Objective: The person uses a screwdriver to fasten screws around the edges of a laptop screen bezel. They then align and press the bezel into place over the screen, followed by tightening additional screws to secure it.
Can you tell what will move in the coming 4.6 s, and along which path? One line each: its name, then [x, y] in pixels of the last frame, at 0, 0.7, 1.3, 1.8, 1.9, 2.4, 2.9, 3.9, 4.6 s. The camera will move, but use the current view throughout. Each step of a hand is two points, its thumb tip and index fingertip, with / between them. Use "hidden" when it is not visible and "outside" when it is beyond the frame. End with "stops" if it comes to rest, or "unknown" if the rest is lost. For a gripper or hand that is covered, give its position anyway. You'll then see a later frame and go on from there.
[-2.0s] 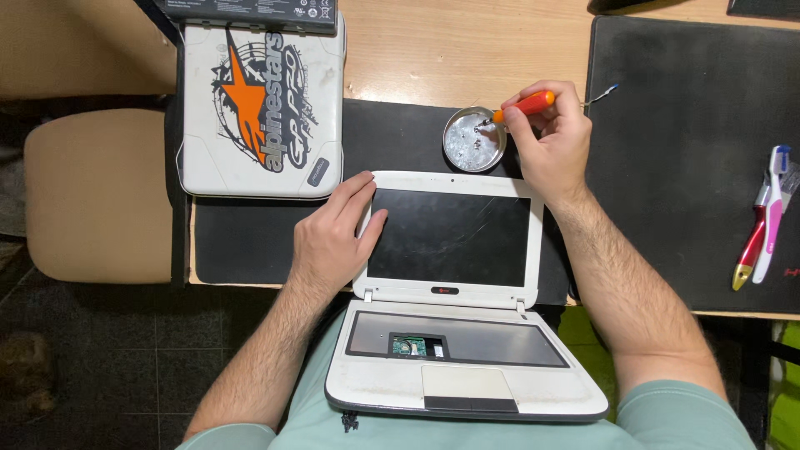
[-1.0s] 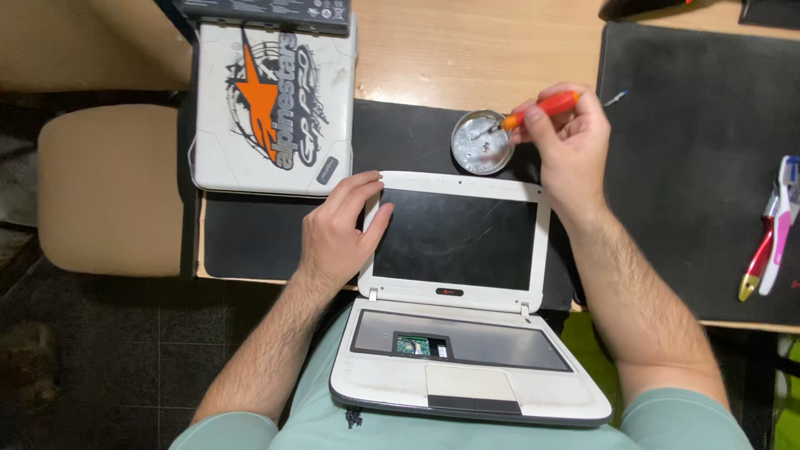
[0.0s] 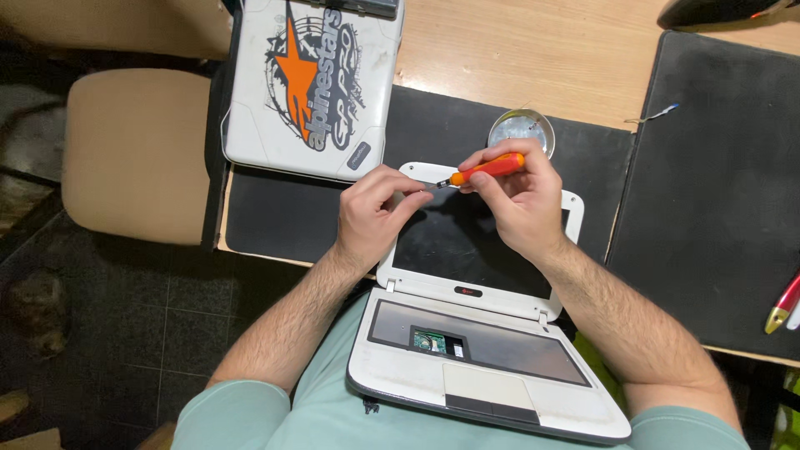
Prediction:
orange and red screwdriver: [482, 171] [482, 179] [484, 168] [442, 139] [439, 139] [437, 140] [441, 135] hidden hidden
tiny metal screw: [436, 185] [436, 190] [434, 187] [407, 167] [405, 166] [405, 167] [406, 167] hidden hidden
left hand: [429, 188]/[424, 186] [431, 192]/[429, 192] [422, 207]/[404, 188] stops
right hand: [475, 172]/[488, 155] [470, 181]/[483, 163] [469, 172]/[487, 140] [427, 147]/[443, 108] [425, 150]/[437, 110] [423, 151]/[435, 114] [427, 143]/[440, 109] [421, 159]/[415, 156] [416, 153]/[415, 148]

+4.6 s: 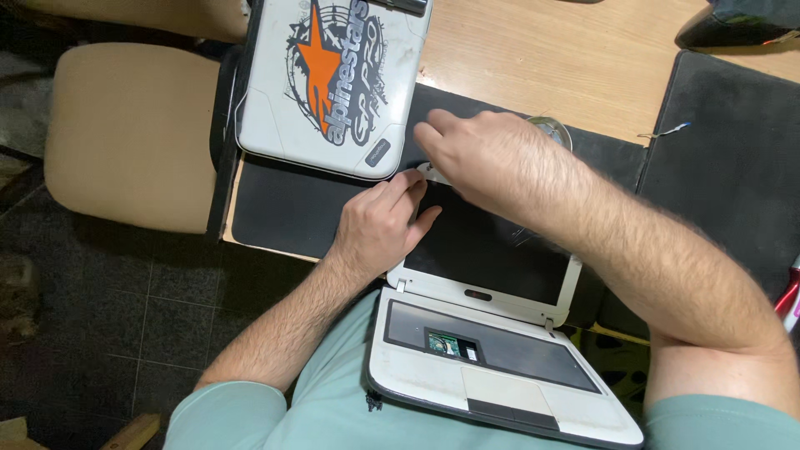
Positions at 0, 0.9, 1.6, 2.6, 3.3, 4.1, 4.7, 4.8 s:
right hand: [442, 154]/[441, 149] [437, 158]/[442, 151] [434, 174]/[437, 146] [440, 167]/[443, 147] [434, 159]/[431, 141] [436, 163]/[437, 143] [441, 165]/[438, 143] [445, 159]/[439, 146]

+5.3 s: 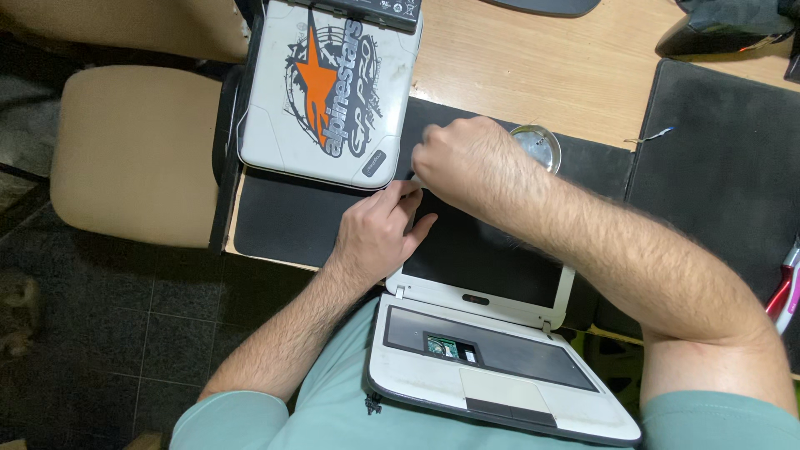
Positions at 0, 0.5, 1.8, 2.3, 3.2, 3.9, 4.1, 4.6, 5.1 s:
left hand: [431, 216]/[417, 200] [432, 216]/[417, 200] [409, 236]/[409, 229] [401, 235]/[418, 228] [522, 192]/[523, 150] [526, 188]/[526, 147] [531, 174]/[528, 151] [528, 174]/[522, 164] [530, 183]/[526, 150]
right hand: [437, 165]/[439, 162] [440, 163]/[438, 161] [456, 168]/[449, 171] [588, 156]/[659, 140] [584, 136]/[598, 134] [586, 133]/[602, 133] [585, 137]/[600, 135] [579, 144]/[595, 141] [596, 148]/[611, 145]

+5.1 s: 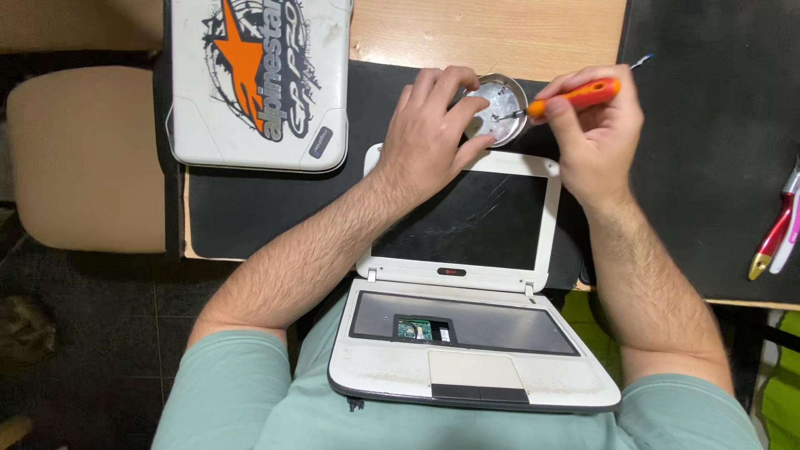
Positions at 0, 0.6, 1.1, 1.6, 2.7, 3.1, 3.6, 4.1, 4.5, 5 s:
orange and red screwdriver: [566, 100] [622, 144] [615, 145] [610, 147] [585, 156] [582, 156] [566, 158] [571, 156] [575, 155] [564, 160]
tiny metal screw: [500, 119] [557, 162] stops
left hand: [491, 141]/[480, 105] [536, 222]/[538, 174] [534, 223]/[536, 175] [529, 221]/[533, 180] [525, 229]/[536, 174] stops
right hand: [553, 92]/[570, 87] [615, 128]/[628, 128] [601, 131]/[617, 130] [586, 145]/[600, 138] [584, 167]/[591, 146] [580, 162]/[590, 141] [573, 151]/[609, 159] [570, 159]/[597, 150] [582, 159]/[583, 144] [571, 153]/[609, 163]

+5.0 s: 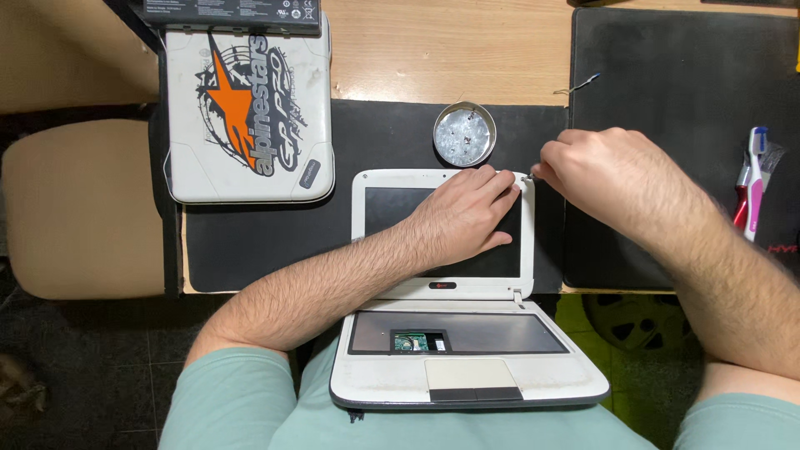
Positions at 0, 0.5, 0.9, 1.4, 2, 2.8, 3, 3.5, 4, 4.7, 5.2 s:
orange and red screwdriver: [535, 174] [543, 169] [540, 171] [534, 173] [532, 174] [533, 171] [532, 175] [552, 167] [526, 91] [514, 102] [507, 106]
left hand: [507, 241]/[512, 189] [506, 241]/[513, 188] [506, 242]/[512, 188] [506, 241]/[512, 188] [506, 241]/[511, 190] [506, 242]/[509, 189] [507, 242]/[511, 190] [509, 243]/[512, 190] [481, 166]/[468, 131] [479, 169]/[466, 137] [478, 167]/[452, 150]
right hand: [540, 168]/[575, 174] [545, 170]/[556, 162] [549, 168]/[559, 168] [540, 163]/[575, 173] [540, 167]/[574, 174] [543, 169]/[561, 176] [540, 168]/[556, 170] [548, 178]/[550, 161] [502, 92]/[510, 88] [496, 101]/[502, 100] [487, 109]/[498, 99]

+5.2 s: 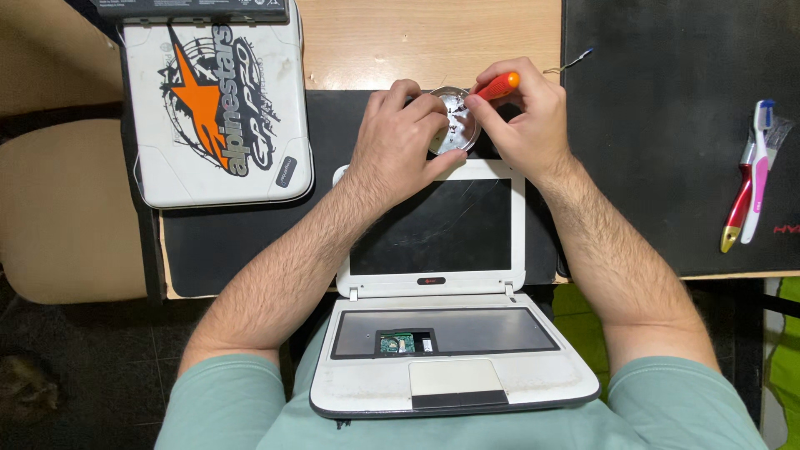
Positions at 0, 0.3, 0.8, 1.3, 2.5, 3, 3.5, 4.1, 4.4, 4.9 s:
orange and red screwdriver: [491, 90] [488, 93] [496, 87] [503, 83] [420, 185] [383, 256] [377, 262] hidden hidden hidden
tiny metal screw: hidden hidden [450, 113] [450, 116] [378, 227] [355, 283] [353, 285] hidden hidden hidden
left hand: [465, 156]/[436, 138] [465, 154]/[438, 136] [453, 133]/[438, 116] [448, 122]/[441, 120] [314, 233]/[321, 238] [327, 294]/[350, 296] [326, 297]/[353, 297] [334, 299]/[350, 297] [335, 300]/[345, 300] [337, 306]/[344, 300]
right hand: [470, 94]/[481, 83] [467, 96]/[480, 85] [476, 89]/[488, 76] [485, 82]/[500, 67] [406, 201]/[416, 178] [371, 276]/[369, 254] [366, 280]/[363, 262] [359, 298]/[363, 294] [374, 307]/[373, 296] [369, 314]/[364, 295]

